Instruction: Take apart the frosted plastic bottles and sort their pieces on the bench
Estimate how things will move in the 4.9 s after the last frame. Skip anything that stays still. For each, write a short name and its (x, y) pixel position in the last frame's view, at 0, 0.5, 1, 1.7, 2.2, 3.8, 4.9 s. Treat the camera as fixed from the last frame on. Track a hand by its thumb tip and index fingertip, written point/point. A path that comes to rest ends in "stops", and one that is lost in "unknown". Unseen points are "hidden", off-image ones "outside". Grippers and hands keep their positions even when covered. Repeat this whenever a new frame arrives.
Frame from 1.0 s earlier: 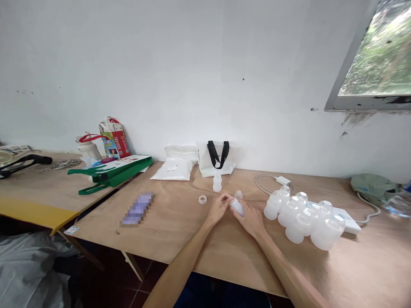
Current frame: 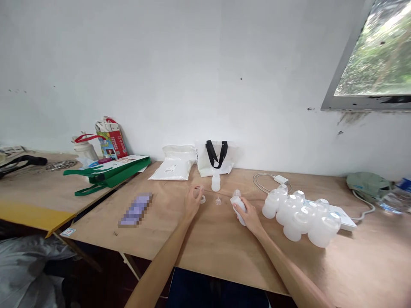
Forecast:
frosted plastic bottle: (240, 210) (239, 209) (239, 209) (236, 209) (232, 212) (225, 182) (224, 182)
frosted plastic bottle: (270, 205) (270, 205) (270, 205) (270, 205) (270, 205) (270, 205) (261, 203)
left hand: (202, 188)/(202, 188) (220, 196)/(220, 195) (222, 200)/(223, 200) (222, 200)/(223, 194) (228, 209)/(225, 207) (204, 200)/(202, 192) (200, 192)/(198, 189)
right hand: (234, 204)/(234, 202) (234, 203)/(235, 201) (234, 203)/(234, 201) (230, 207)/(231, 203) (227, 215)/(228, 207) (222, 179)/(226, 174) (268, 201)/(262, 196)

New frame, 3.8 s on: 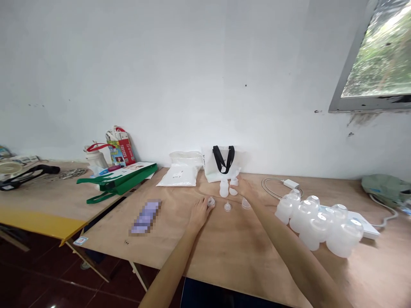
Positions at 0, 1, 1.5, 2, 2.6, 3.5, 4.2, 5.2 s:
frosted plastic bottle: (284, 211) (274, 208) (248, 223) (240, 222) (237, 218) (238, 218) (249, 210) (259, 209)
clear bottle cap: hidden (278, 199) (241, 207) (230, 212) (227, 211) (226, 210) (210, 198) (246, 199)
white screw ring: hidden hidden hidden hidden hidden hidden (245, 204) (258, 199)
left hand: (213, 206)/(210, 198) (210, 198)/(207, 194) (237, 210)/(235, 210) (241, 211)/(232, 217) (235, 209)/(230, 219) (233, 206)/(225, 213) (214, 195)/(211, 198) (246, 191)/(247, 188)
right hand: (231, 184)/(234, 179) (280, 206)/(274, 201) (238, 215)/(234, 202) unknown

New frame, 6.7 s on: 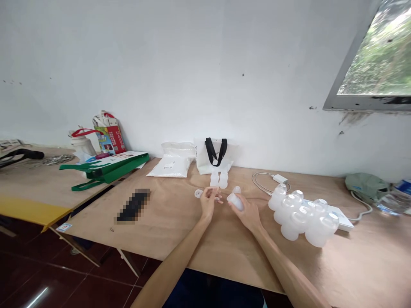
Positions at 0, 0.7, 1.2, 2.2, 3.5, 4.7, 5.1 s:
left hand: (217, 188)/(218, 191) (219, 191)/(220, 191) (220, 194)/(220, 193) stops

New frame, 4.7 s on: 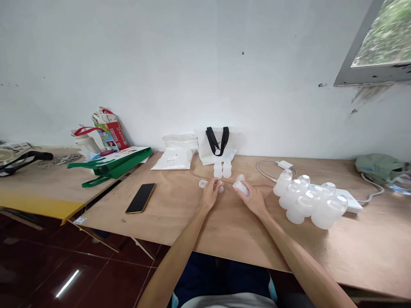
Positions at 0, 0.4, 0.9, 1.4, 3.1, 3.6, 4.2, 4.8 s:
frosted plastic bottle: (242, 188) (242, 189) (238, 191) (233, 195) (239, 169) stops
frosted plastic bottle: (283, 183) (283, 183) (283, 183) (283, 183) (283, 183) (259, 167) (221, 190) (232, 205)
white screw ring: (217, 185) (217, 186) (219, 187) (221, 189) (206, 182) stops
clear bottle cap: hidden hidden hidden hidden hidden (264, 159) (231, 199) (222, 200)
left hand: (221, 183)/(221, 181) (222, 186)/(223, 183) (225, 186)/(225, 182) (229, 186)/(225, 189) (208, 182)/(207, 176) (208, 181)/(206, 173) (233, 196)/(224, 183) (231, 204)/(228, 202)
right hand: (237, 189)/(239, 183) (237, 188)/(239, 184) (233, 194)/(234, 187) (231, 196)/(228, 191) (274, 175)/(273, 168) (263, 168)/(258, 160) (229, 197)/(227, 186) (228, 212)/(226, 206)

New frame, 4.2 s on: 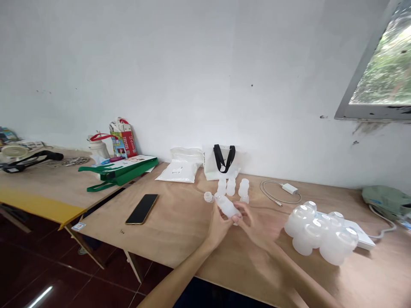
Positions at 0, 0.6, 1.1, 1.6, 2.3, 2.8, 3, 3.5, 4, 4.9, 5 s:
frosted plastic bottle: (227, 208) (237, 226) (234, 215) (241, 232) (242, 226) (252, 217) (258, 215) (255, 214) (245, 219) (243, 215) (242, 216)
clear bottle cap: (236, 219) (227, 220) (225, 205) (234, 210) (210, 194) (219, 179) (238, 185) (246, 198) stops
white screw ring: hidden hidden hidden hidden (240, 214) (255, 208) (261, 207) (257, 205) (239, 208) stops
left hand: (239, 216)/(229, 201) (236, 224)/(232, 222) (232, 199)/(224, 211) (246, 210)/(245, 211) (218, 190)/(212, 193) (225, 181)/(221, 176) (244, 187)/(241, 181) (247, 193)/(244, 186) (241, 209)/(244, 204) (240, 211)/(235, 219) (240, 211)/(235, 218)
right hand: (234, 217)/(233, 204) (231, 233)/(229, 226) (228, 217)/(229, 212) (232, 227)/(230, 228) (234, 215)/(236, 217) (249, 207)/(250, 211) (254, 206)/(256, 208) (251, 205)/(251, 206) (237, 215)/(235, 207) (240, 218)/(240, 213) (239, 219)/(240, 215)

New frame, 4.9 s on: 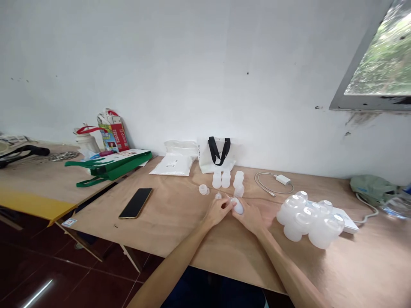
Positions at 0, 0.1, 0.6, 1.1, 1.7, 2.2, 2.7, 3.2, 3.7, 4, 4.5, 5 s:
white screw ring: (232, 202) (232, 203) (231, 202) (230, 202) (230, 201) (229, 200) (212, 189) (216, 194) (216, 195) (216, 196) (224, 204) (204, 190)
left hand: (235, 202)/(229, 210) (234, 202)/(230, 209) (235, 203)/(235, 203) (233, 201)/(234, 204) (232, 201)/(234, 199) (230, 199)/(231, 201) (218, 188)/(217, 187) (223, 192)/(222, 192) (219, 193)/(221, 189) (220, 194)/(220, 189) (230, 202)/(229, 203) (205, 185)/(204, 182)
right hand: (235, 209)/(235, 205) (234, 210)/(235, 206) (233, 211)/(233, 207) (232, 211)/(234, 206) (233, 208)/(236, 205) (232, 206)/(233, 200) (236, 200)/(237, 199) (236, 201)/(236, 199) (236, 201)/(236, 199) (235, 201)/(236, 199) (229, 213)/(230, 208) (236, 200)/(240, 196)

